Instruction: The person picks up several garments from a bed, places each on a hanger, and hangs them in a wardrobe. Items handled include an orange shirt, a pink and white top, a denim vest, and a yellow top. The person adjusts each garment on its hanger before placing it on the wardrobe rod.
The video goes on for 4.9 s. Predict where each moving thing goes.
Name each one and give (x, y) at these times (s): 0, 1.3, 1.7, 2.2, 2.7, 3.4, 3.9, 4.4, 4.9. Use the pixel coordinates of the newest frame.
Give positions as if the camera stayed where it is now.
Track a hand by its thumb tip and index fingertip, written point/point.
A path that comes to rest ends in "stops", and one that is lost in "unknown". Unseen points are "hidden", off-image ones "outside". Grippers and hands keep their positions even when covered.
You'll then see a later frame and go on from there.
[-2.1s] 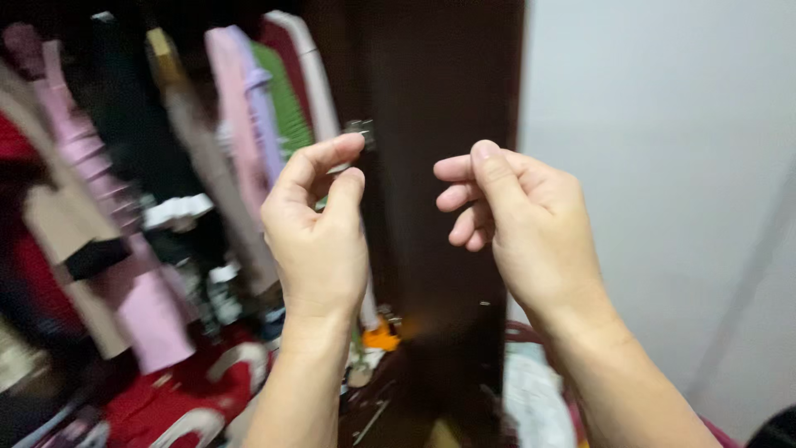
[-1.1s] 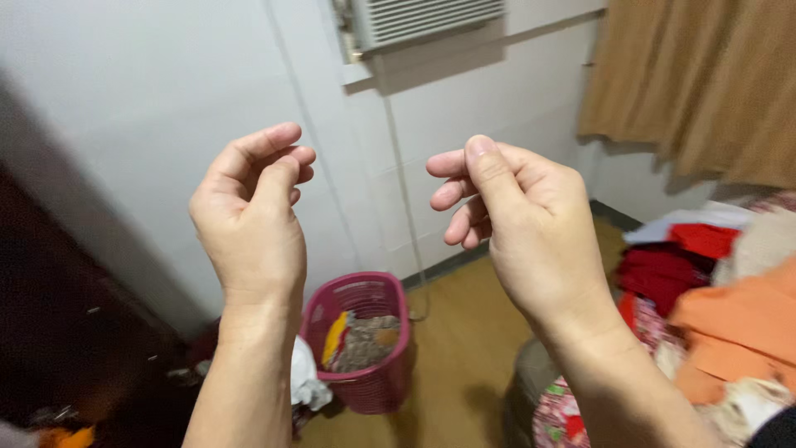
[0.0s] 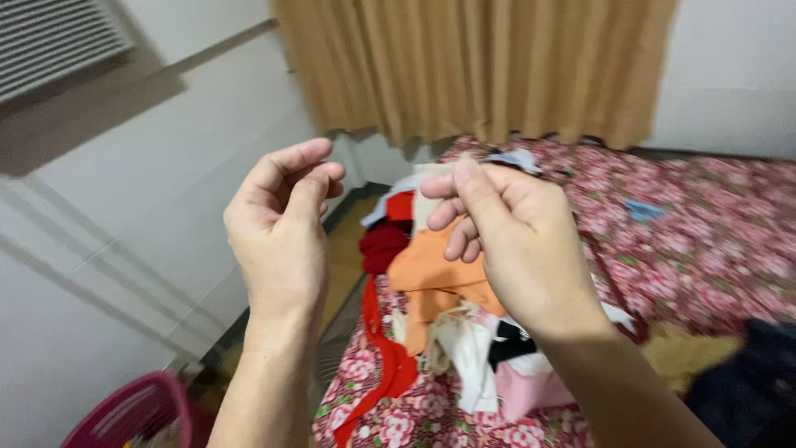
orange printed shirt: (435, 276) (482, 265) (485, 233) (519, 139) (464, 180) (451, 217) (461, 237) (485, 201) (476, 231)
left hand: (315, 171)/(325, 150) (452, 263)/(445, 261) (492, 140)/(492, 138) outside (403, 22)/outside (405, 65)/(420, 35) (361, 139)/(357, 160) (476, 218)/(473, 171) (454, 227)/(464, 215)
right hand: (471, 167)/(432, 194) (580, 224)/(559, 239) (553, 234)/(548, 246) (525, 226)/(561, 234) (566, 210)/(553, 204) (493, 266)/(506, 226) (532, 192)/(544, 192) (504, 169)/(503, 165) (583, 174)/(570, 166)

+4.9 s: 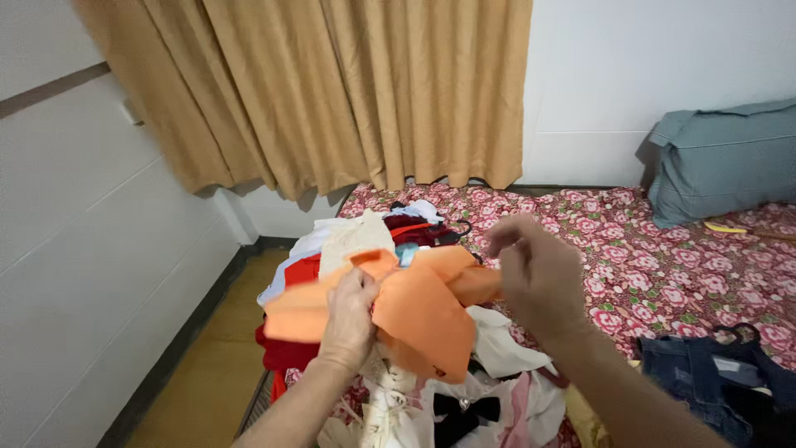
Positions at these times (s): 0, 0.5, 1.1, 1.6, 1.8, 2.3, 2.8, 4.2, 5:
orange printed shirt: (404, 305) (408, 319) (423, 302) (430, 294) (426, 297) (396, 314) (407, 314) (431, 326) (403, 327)
light blue plastic hanger: (408, 253) (412, 247) (412, 176) (430, 153) (424, 144) (424, 143) (439, 166) (449, 183) (374, 163)
left hand: (380, 303)/(389, 288) (369, 309)/(396, 270) (336, 225)/(310, 213) (346, 163)/(332, 128) (373, 172)/(355, 152) (361, 154)/(356, 142) (372, 172)/(368, 164) (378, 244)/(353, 194) (343, 183)/(336, 172)
right hand: (511, 247)/(496, 237) (444, 283)/(447, 289) (481, 196)/(482, 192) (497, 168)/(499, 170) (501, 152)/(499, 160) (453, 159)/(458, 129) (457, 107)/(451, 128) (482, 107)/(475, 129) (468, 184)/(476, 168)

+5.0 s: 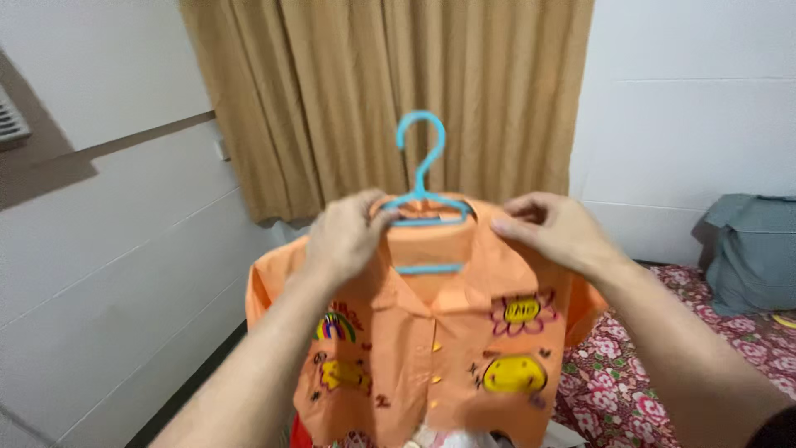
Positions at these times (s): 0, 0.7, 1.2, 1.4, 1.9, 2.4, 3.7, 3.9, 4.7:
orange printed shirt: (429, 336) (341, 320) (307, 391) (300, 407) (248, 435) outside hidden hidden hidden
light blue plastic hanger: (420, 199) (258, 186) (258, 250) (258, 255) (165, 274) outside hidden hidden hidden
left hand: (395, 211)/(391, 203) (233, 204)/(227, 193) (234, 270)/(223, 255) (231, 281)/(223, 264) (123, 303)/(113, 285) outside unknown
right hand: (495, 223)/(504, 212) (483, 245)/(498, 235) (313, 258)/(348, 255) (316, 245)/(332, 251) (293, 272)/(299, 258) (161, 328)/(173, 317) unknown

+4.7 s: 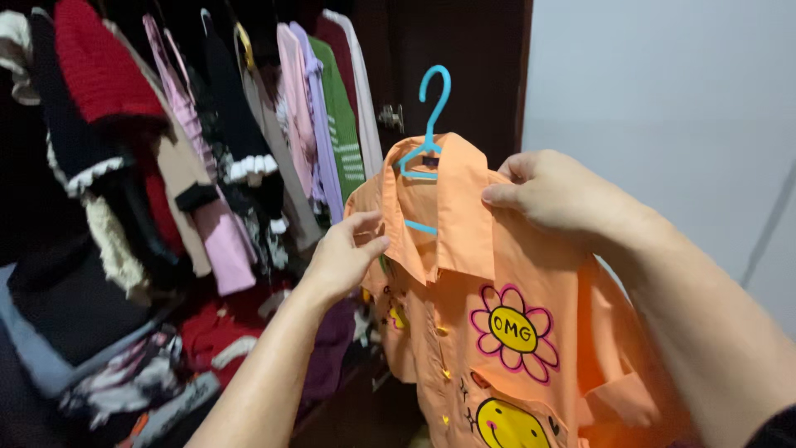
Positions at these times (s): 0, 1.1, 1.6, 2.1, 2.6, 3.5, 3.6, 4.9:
orange printed shirt: (479, 317) (456, 210) (450, 193) (451, 186) (449, 189) (435, 209) (420, 198) (354, 136)
light blue plastic hanger: (428, 149) (414, 86) (411, 64) (406, 56) (412, 42) (395, 64) (380, 61) (294, 18)
white long-sleeved top: (361, 106) (361, 106) (371, 163) (370, 169) (362, 194) (307, 197) (271, 87) (271, 87)
green knit sweater with white stripes: (341, 131) (341, 131) (361, 180) (358, 199) (346, 217) (253, 249) (267, 117) (267, 117)
left hand: (385, 241)/(375, 216) (357, 79)/(354, 61) (347, 76)/(354, 60) (357, 87)/(363, 54) (331, 91)/(332, 86) (285, 112)/(280, 109) (323, 123)/(322, 122) (343, 107)/(314, 87)
right hand: (487, 196)/(507, 207) (448, 126)/(466, 130) (449, 102)/(464, 101) (448, 91)/(465, 95) (459, 89)/(476, 97) (438, 106)/(452, 112) (422, 99)/(438, 104) (321, 59)/(335, 53)

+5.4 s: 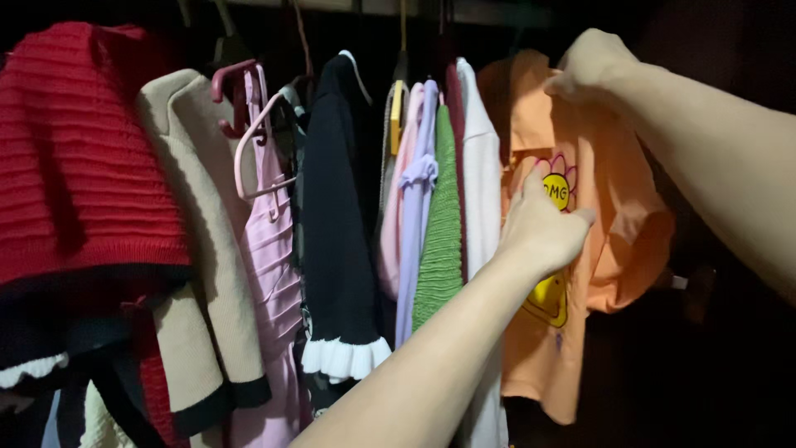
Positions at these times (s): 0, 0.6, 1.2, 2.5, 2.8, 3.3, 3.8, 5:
orange printed shirt: (572, 224) (553, 239) (513, 216) (459, 231) (459, 231) (459, 231) (459, 231) hidden
left hand: (587, 213)/(528, 160) (571, 243)/(529, 207) (554, 280)/(544, 268) (556, 315)/(575, 312) (568, 313)/(586, 309) (583, 323)/(602, 319) (782, 356)/outside unknown
right hand: (548, 94)/(565, 80) (473, 94)/(495, 93) (553, 139)/(541, 157) (628, 324)/(601, 329) (648, 336)/(619, 338) (663, 344)/(629, 348) outside unknown

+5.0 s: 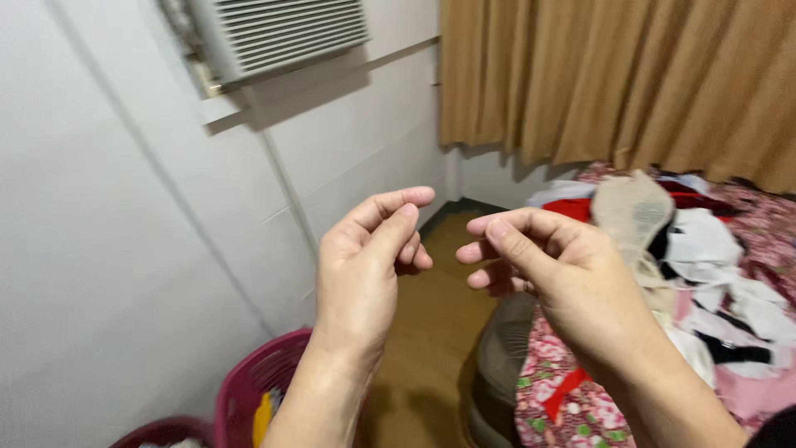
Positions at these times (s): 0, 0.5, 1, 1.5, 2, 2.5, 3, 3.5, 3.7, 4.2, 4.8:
pink and white top with black bow: (740, 367) (740, 367) (740, 367) (740, 367) (740, 367) (740, 367) (729, 365) (730, 381) (725, 382) (728, 392) outside
black plastic hanger: hidden hidden hidden (723, 333) (723, 333) (723, 333) (728, 335) (733, 347) (731, 345) (724, 351) outside
left hand: (410, 206)/(430, 198) (699, 170)/(717, 167) outside outside (772, 221)/(779, 223) (763, 276)/(761, 280) (745, 291)/(749, 292) (726, 297)/(731, 285) (719, 302)/(722, 300) (727, 322)/(728, 318) outside
right hand: (498, 224)/(474, 233) (793, 201)/(748, 205) outside outside outside outside outside outside outside outside outside

